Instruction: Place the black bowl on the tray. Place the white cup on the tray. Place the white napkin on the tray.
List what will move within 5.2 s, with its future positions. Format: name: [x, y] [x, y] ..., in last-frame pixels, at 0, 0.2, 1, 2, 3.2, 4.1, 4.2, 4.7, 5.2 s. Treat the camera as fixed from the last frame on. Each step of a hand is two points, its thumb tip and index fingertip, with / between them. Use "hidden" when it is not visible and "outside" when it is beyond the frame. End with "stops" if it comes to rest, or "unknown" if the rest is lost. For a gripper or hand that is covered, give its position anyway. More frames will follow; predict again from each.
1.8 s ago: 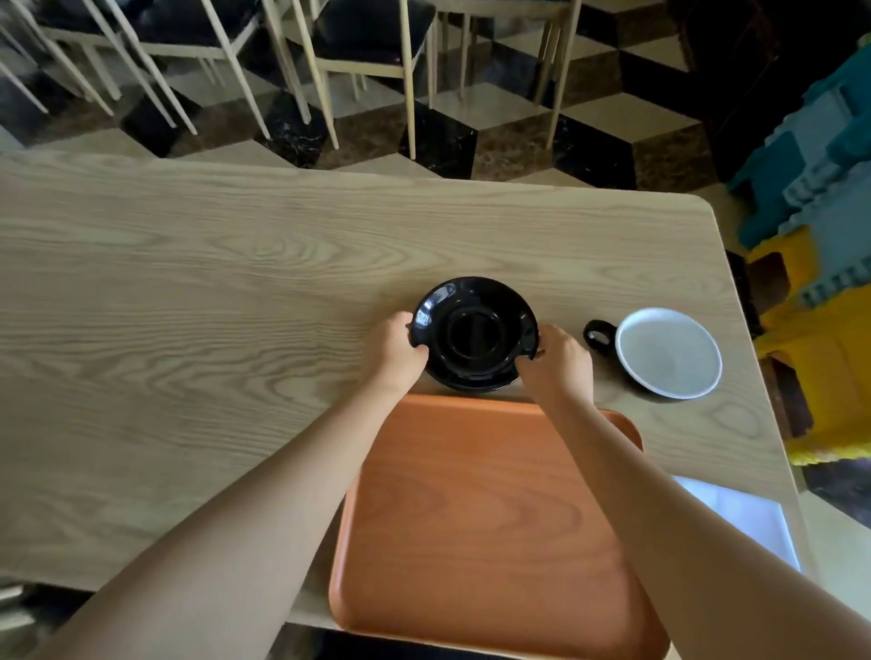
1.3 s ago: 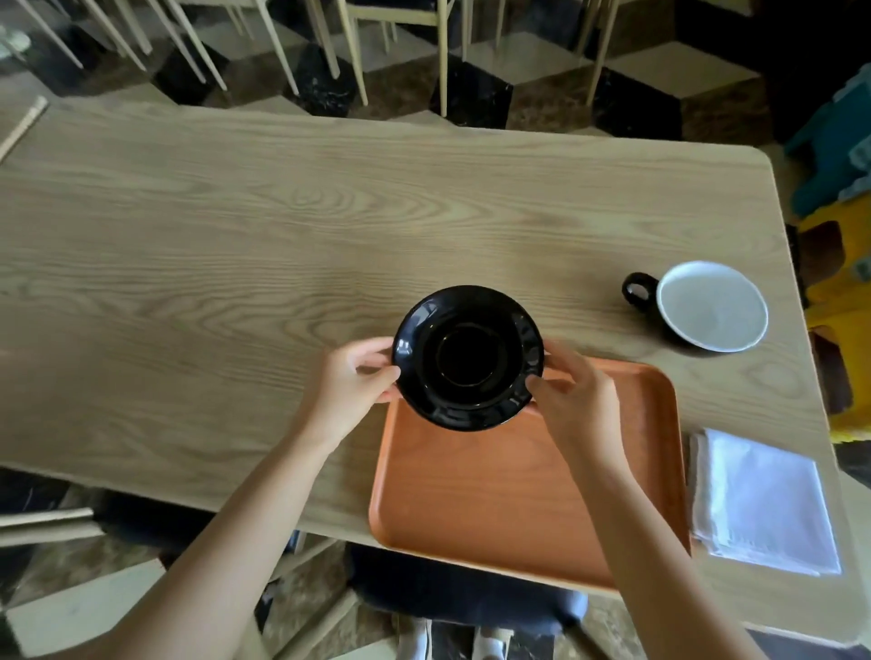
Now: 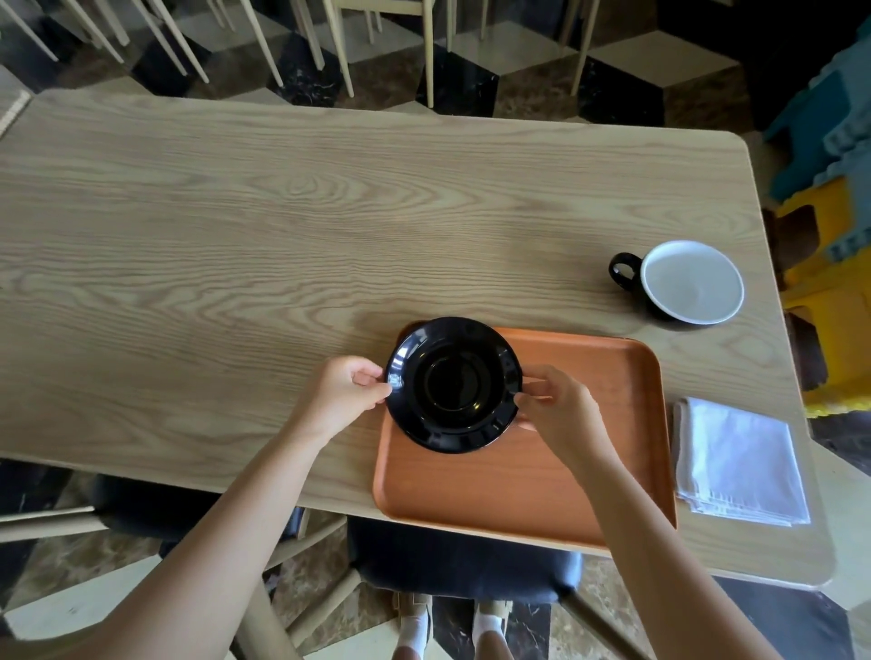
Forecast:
white cup with black handle: [690, 283] [690, 283] [683, 286] [618, 363] [625, 360] stops
folded white napkin: [739, 461] [739, 461] [739, 461] [739, 461] [739, 461] [732, 462] [740, 465] [763, 490] [624, 482]
left hand: [386, 389]/[384, 376] [383, 361]/[386, 360] [631, 310]/[649, 256] [577, 403]/[570, 351] [697, 481]/[708, 436] [716, 560]/[731, 491] [721, 551]/[727, 489] [710, 503]/[659, 442] [579, 509]/[594, 473]
right hand: [520, 397]/[510, 373] [549, 391]/[543, 368] [673, 331]/[711, 290] [634, 422]/[653, 353] [726, 464]/[744, 417] [798, 470]/[778, 448] [798, 473]/[774, 456] [821, 492]/[809, 475] [659, 513]/[643, 468]

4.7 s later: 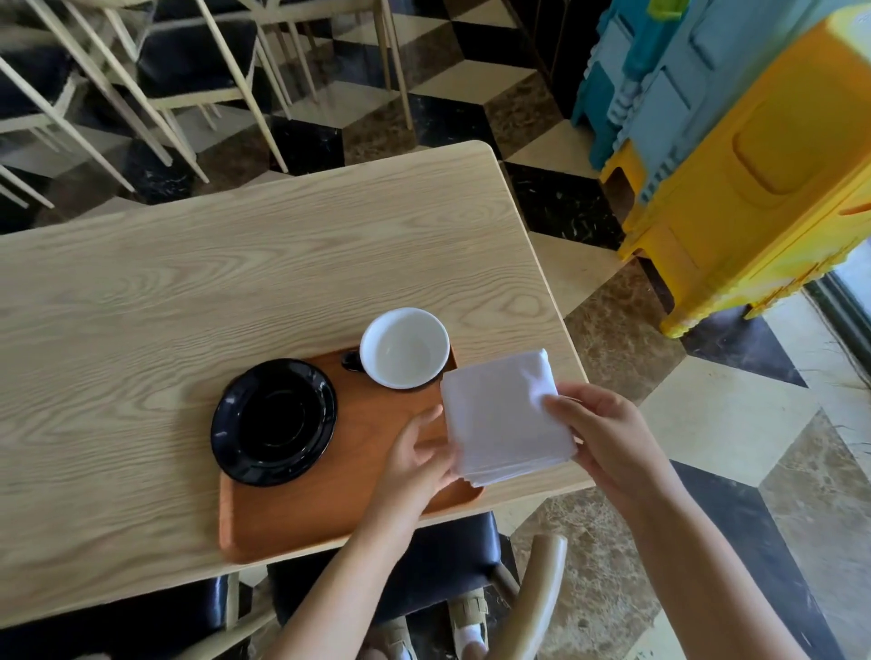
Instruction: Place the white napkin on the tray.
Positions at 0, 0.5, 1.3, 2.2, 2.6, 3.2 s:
black saucer-like bowl: [274, 420] [274, 420] [274, 420] [269, 421] [269, 431] [269, 457]
folded white napkin: [506, 416] [426, 451] [417, 459] stops
left hand: [470, 443]/[445, 407] [400, 488]/[400, 453] [402, 510]/[399, 463] [265, 519]/[259, 468] [262, 537]/[259, 485] [259, 568]/[259, 510]
right hand: [541, 403]/[531, 393] [466, 466]/[446, 432] [458, 480]/[446, 446] [337, 491]/[317, 451] [334, 496]/[317, 464] [332, 525]/[316, 489]

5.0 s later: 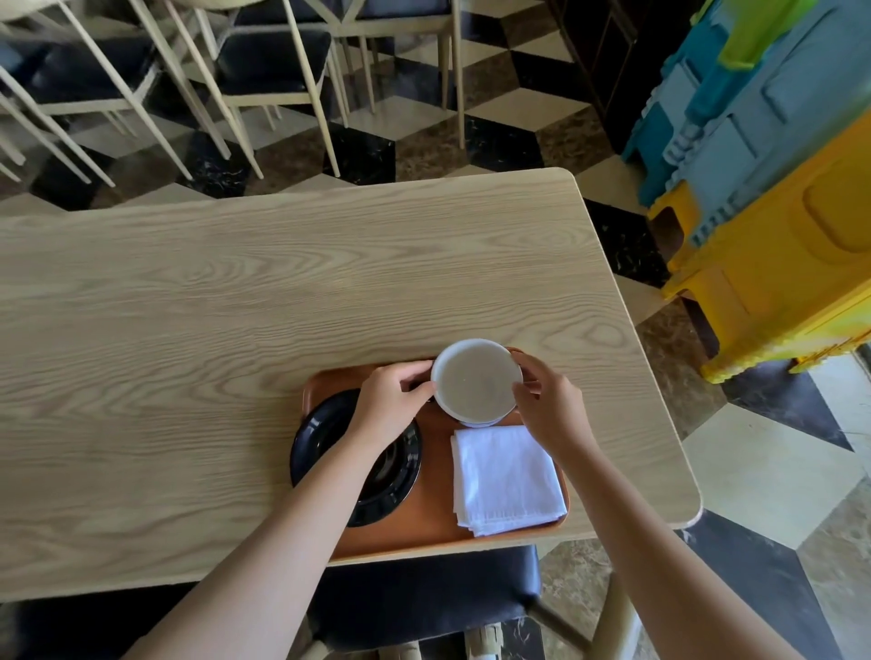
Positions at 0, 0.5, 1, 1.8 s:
left hand: [435, 384]/[433, 360] [469, 447]/[475, 419] [499, 514]/[488, 458] [479, 519]/[466, 465]
right hand: [522, 386]/[505, 351] [532, 450]/[532, 412] [528, 492]/[520, 455] [506, 499]/[502, 460]

